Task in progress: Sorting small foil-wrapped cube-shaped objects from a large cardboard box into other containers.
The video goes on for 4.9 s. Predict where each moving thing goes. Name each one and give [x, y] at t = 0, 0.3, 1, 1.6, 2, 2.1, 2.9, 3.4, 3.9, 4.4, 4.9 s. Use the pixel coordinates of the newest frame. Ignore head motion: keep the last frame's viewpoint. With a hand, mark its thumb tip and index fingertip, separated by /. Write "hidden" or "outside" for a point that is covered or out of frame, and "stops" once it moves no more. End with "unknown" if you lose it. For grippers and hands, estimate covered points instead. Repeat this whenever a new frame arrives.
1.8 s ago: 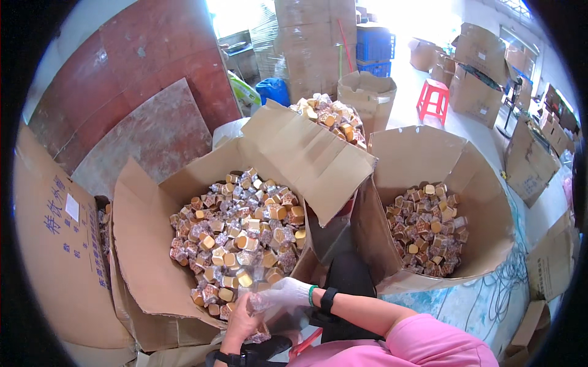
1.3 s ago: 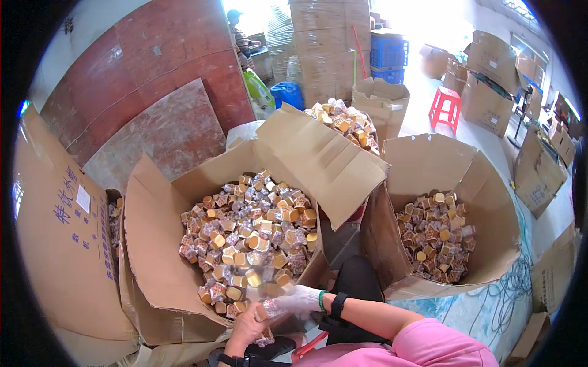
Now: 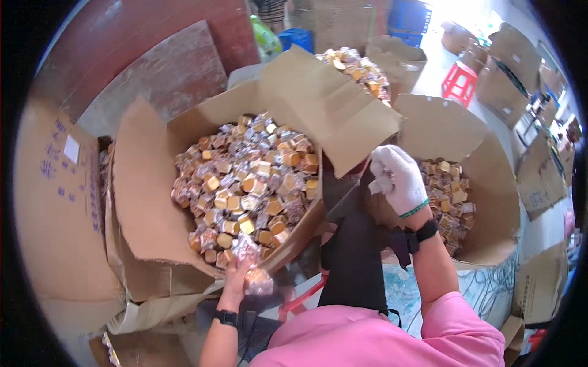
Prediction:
small gold house ornament: [259, 281] [256, 279] [320, 231] hidden hidden hidden hidden hidden hidden hidden hidden
small gold house ornament: [244, 250] [243, 249] [312, 179] hidden hidden hidden hidden hidden hidden hidden hidden
left hand: [247, 260]/[248, 254] [243, 260]/[243, 254] [309, 203]/[310, 189] [265, 232]/[265, 231] [242, 245]/[239, 243] [244, 231]/[237, 221] [246, 219]/[225, 206] [268, 275]/[259, 267] [267, 273]/[262, 269] [268, 274]/[264, 271] [279, 281]/[272, 274]
right hand: [379, 157]/[374, 158] [287, 181]/[284, 176] [292, 238]/[287, 232] [290, 246]/[286, 240] [290, 241]/[288, 239] [291, 240]/[288, 238] [288, 240]/[281, 236] [291, 244]/[288, 236] [292, 243]/[290, 237] [292, 246]/[291, 239] [266, 155]/[276, 152]

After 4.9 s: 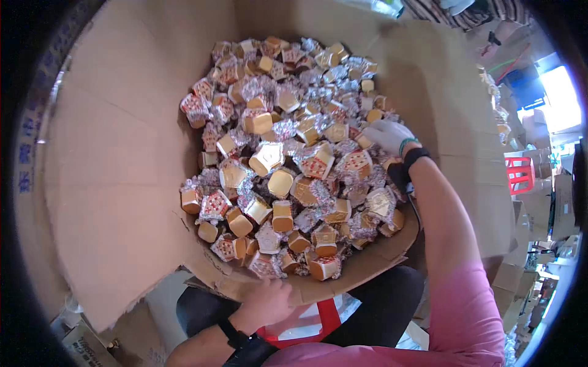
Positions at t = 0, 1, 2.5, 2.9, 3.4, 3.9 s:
left hand: [293, 310]/[285, 292] [304, 310]/[303, 291] [310, 314]/[308, 292] [311, 314]/[308, 291] [307, 308]/[308, 290] [305, 312]/[303, 304]
right hand: [367, 132]/[374, 131] [301, 191]/[303, 184] [360, 144]/[369, 141] [370, 173]/[387, 170] [336, 193]/[358, 198] [216, 145]/[225, 129]

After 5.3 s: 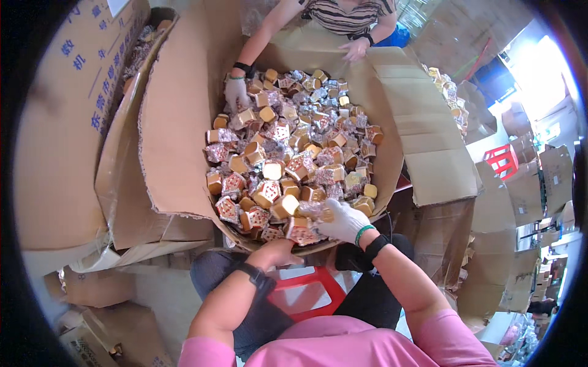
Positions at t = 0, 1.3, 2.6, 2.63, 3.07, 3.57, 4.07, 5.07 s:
small gold house ornament: [318, 212] [554, 212] [305, 239] [305, 238] [316, 242] [294, 243] [292, 255] [293, 259]
left hand: [301, 262]/[293, 248] [336, 263]/[334, 254] [309, 251]/[303, 234] [309, 252]/[304, 235] [299, 252]/[303, 240] [278, 228]/[282, 223] [279, 234]/[283, 235] [283, 244]/[291, 246]
right hand: [322, 226]/[331, 207] [554, 219]/[560, 174] [321, 264]/[315, 241] [320, 265]/[315, 240] [329, 262]/[317, 248] [343, 243]/[337, 247] [312, 278]/[321, 268] [340, 251]/[340, 249]

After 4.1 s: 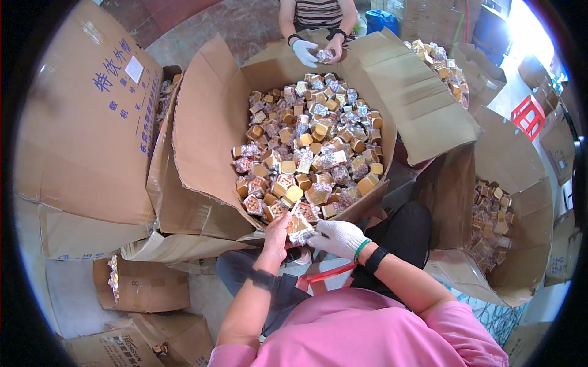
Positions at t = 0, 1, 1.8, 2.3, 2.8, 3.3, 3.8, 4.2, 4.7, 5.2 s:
small gold house ornament: [299, 228] [311, 239] [289, 228] [302, 230] [306, 230] [296, 235] [298, 244] [299, 251] [306, 246] [500, 219]
small gold house ornament: [305, 212] [305, 212] [305, 212] [328, 209] [327, 211] [309, 204] [323, 209] [327, 214] [310, 203] [526, 175]
left hand: [288, 214]/[294, 215] [299, 226]/[309, 229] [304, 211]/[297, 214] [317, 209]/[314, 212] [321, 214]/[313, 212] [305, 211]/[305, 205] [316, 223]/[310, 202] [321, 227]/[315, 209] [300, 210]/[311, 213] [471, 211]/[462, 177]
right hand: [311, 242]/[323, 236] [345, 223]/[345, 221] [341, 222]/[340, 232] [338, 227]/[339, 235] [338, 228]/[339, 236] [343, 213]/[344, 228] [343, 202]/[343, 217] [341, 203]/[348, 218] [357, 191]/[358, 201] [349, 238]/[352, 239]

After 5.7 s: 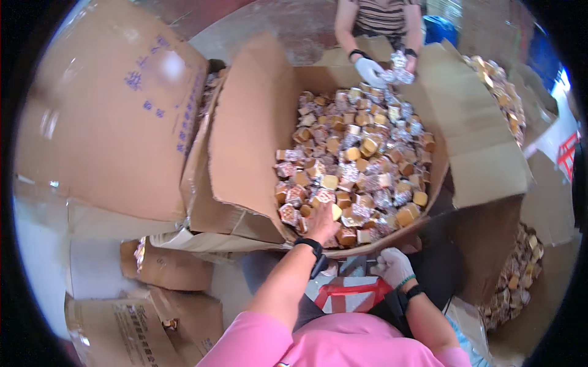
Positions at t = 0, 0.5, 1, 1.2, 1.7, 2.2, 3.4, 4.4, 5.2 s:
small gold house ornament: [323, 197] [322, 201] [320, 221] [319, 223] [325, 229] [331, 251] [332, 241] [324, 257] [329, 275]
small gold house ornament: hidden hidden hidden hidden [357, 217] [357, 217] [357, 217] [344, 229] [356, 242]
left hand: [336, 222]/[332, 206] [339, 219]/[328, 206] [311, 218]/[313, 217] [304, 223]/[310, 219] [312, 235]/[317, 232] [320, 250]/[326, 235] [344, 220]/[349, 205] [337, 234]/[339, 221] [342, 251]/[343, 230]
right hand: [385, 255]/[386, 256] [386, 250]/[386, 255] [389, 249]/[388, 257] [384, 255]/[383, 257] [358, 248]/[360, 253] [347, 244]/[346, 254] [386, 244]/[381, 253] [375, 244]/[375, 247] [378, 235]/[379, 242]

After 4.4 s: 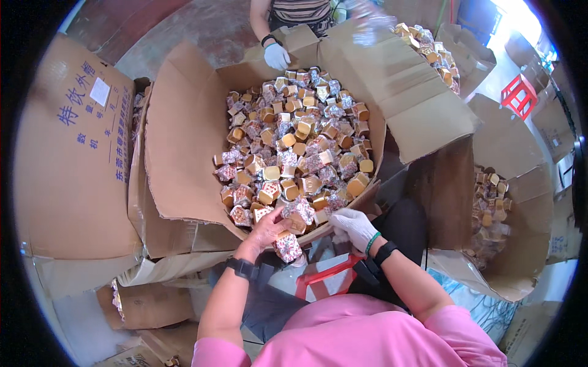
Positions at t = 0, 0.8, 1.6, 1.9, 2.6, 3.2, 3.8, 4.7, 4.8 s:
small gold house ornament: [287, 247] [298, 262] [283, 264] [291, 266] [497, 230] hidden hidden hidden hidden
small gold house ornament: [299, 214] [314, 223] [305, 234] [305, 230] [508, 182] hidden hidden hidden hidden
small gold house ornament: [263, 214] [263, 214] [263, 214] [263, 214] [263, 214] [263, 214] [274, 216] [278, 183] [277, 183]
left hand: [292, 221]/[291, 208] [303, 236]/[297, 215] [288, 231]/[300, 236] [291, 234]/[308, 242] [470, 204]/[465, 197] [260, 220]/[254, 216] [275, 216]/[261, 216] [274, 185]/[272, 187] [273, 186]/[273, 187]
right hand: [334, 219]/[334, 222] [333, 210]/[337, 216] [319, 226]/[324, 240] [333, 217]/[333, 234] [359, 245]/[352, 247] [347, 220]/[346, 231] [343, 221]/[341, 231] [341, 224]/[338, 234] [340, 224]/[337, 234]

